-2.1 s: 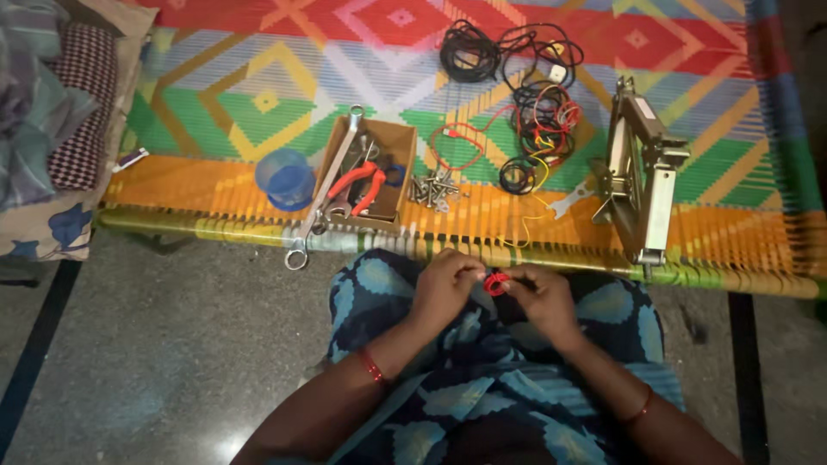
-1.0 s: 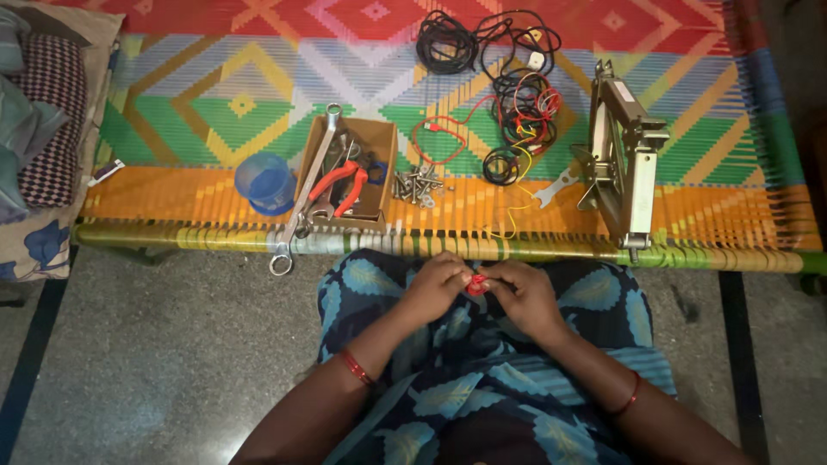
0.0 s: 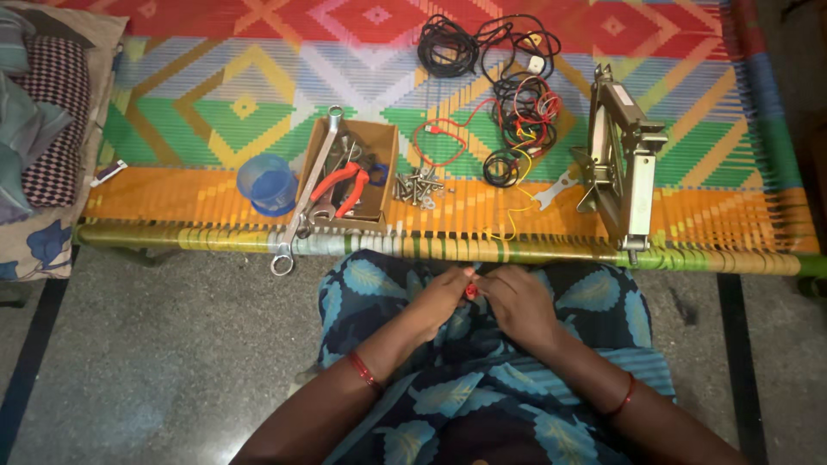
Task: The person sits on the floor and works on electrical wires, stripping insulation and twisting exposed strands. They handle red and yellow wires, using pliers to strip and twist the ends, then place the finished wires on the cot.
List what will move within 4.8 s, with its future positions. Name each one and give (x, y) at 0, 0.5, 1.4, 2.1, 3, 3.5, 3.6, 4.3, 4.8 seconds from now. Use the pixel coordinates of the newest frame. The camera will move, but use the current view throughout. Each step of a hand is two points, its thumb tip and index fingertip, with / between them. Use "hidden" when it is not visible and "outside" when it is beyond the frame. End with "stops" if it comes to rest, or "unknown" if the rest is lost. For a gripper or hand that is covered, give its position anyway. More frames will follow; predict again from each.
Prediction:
small red wire coil: (470, 291) (473, 288) (481, 278) (478, 296) (477, 289) (481, 276) (479, 278) (472, 290) (426, 239)
left hand: (468, 272)/(477, 285) (462, 263)/(468, 276) (483, 285)/(479, 270) (471, 299)/(473, 291) (466, 275)/(465, 272) (479, 284)/(472, 271) (475, 283)/(471, 273) (473, 294)/(472, 290) (422, 239)/(417, 237)
right hand: (486, 292)/(478, 281) (486, 290)/(480, 280) (491, 281)/(491, 277) (491, 300)/(486, 296) (487, 286)/(494, 279) (490, 279)/(497, 273) (490, 279)/(497, 274) (485, 292)/(488, 285) (492, 280)/(493, 258)

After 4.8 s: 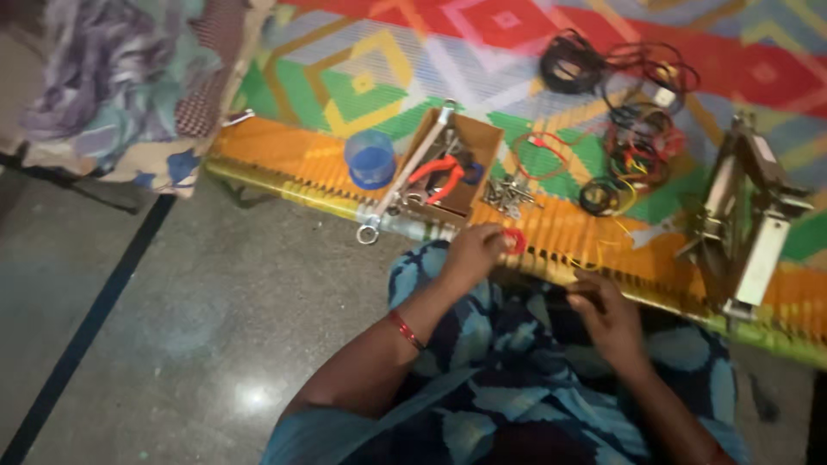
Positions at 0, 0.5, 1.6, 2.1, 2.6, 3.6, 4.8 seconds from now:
small red wire coil: (513, 242) (455, 206) hidden hidden hidden hidden (460, 210)
orange-handled pliers: (442, 169) (442, 169) (442, 169) (442, 169) (442, 169) (434, 180) (444, 143)
left hand: (510, 241)/(503, 238) (447, 207)/(447, 188) (472, 181)/(476, 174) (482, 186)/(481, 181) (466, 199)/(470, 187) (478, 160)/(478, 156) (425, 140)/(412, 150)
right hand: (573, 299)/(578, 277) (567, 302)/(570, 287) (597, 297)/(595, 293) (592, 301)/(594, 297) (590, 300)/(586, 297) (574, 299)/(569, 294) (576, 287)/(570, 283)

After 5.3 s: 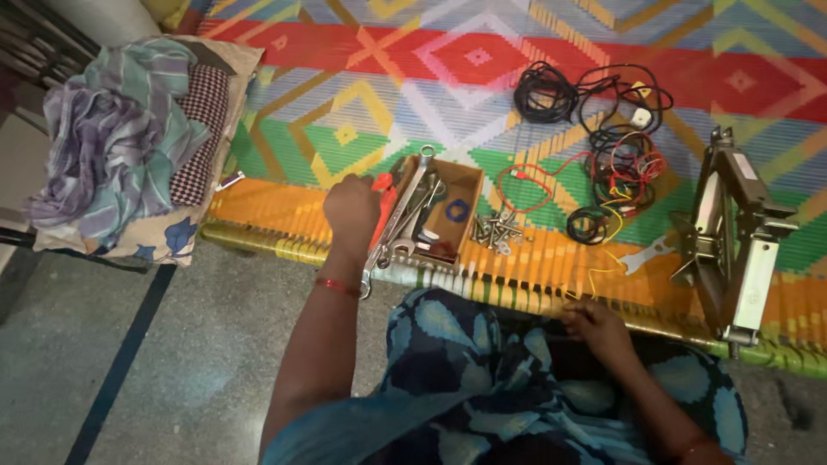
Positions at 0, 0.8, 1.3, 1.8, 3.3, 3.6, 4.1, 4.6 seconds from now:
orange-handled pliers: (388, 191) (397, 188) (393, 190) (388, 196) (397, 197) (406, 202) (401, 198) (399, 203)
left hand: (375, 193)/(368, 191) (389, 193)/(386, 189) (387, 198)/(381, 183) (372, 221)/(365, 204) (379, 234)/(374, 217) (383, 230)/(381, 216) (389, 222)/(382, 216) (376, 224)/(377, 205)

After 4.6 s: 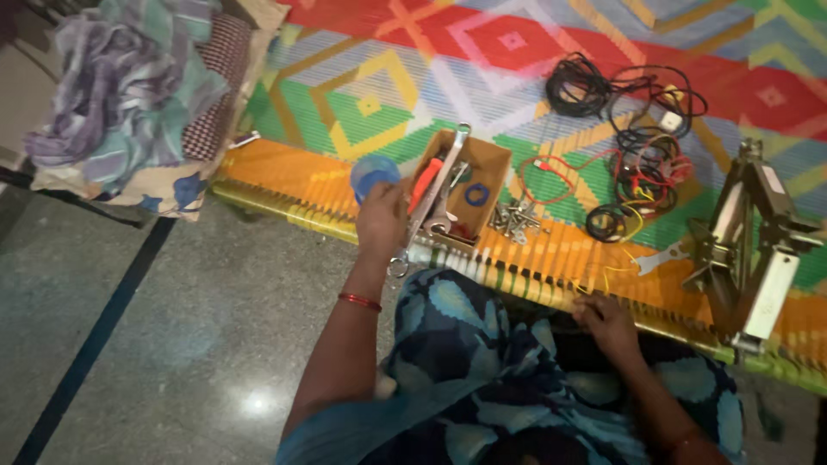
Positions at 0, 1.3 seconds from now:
left hand: (403, 201)/(406, 182) (502, 361)/(504, 358)
right hand: (583, 310)/(581, 303) (599, 296)/(599, 286)

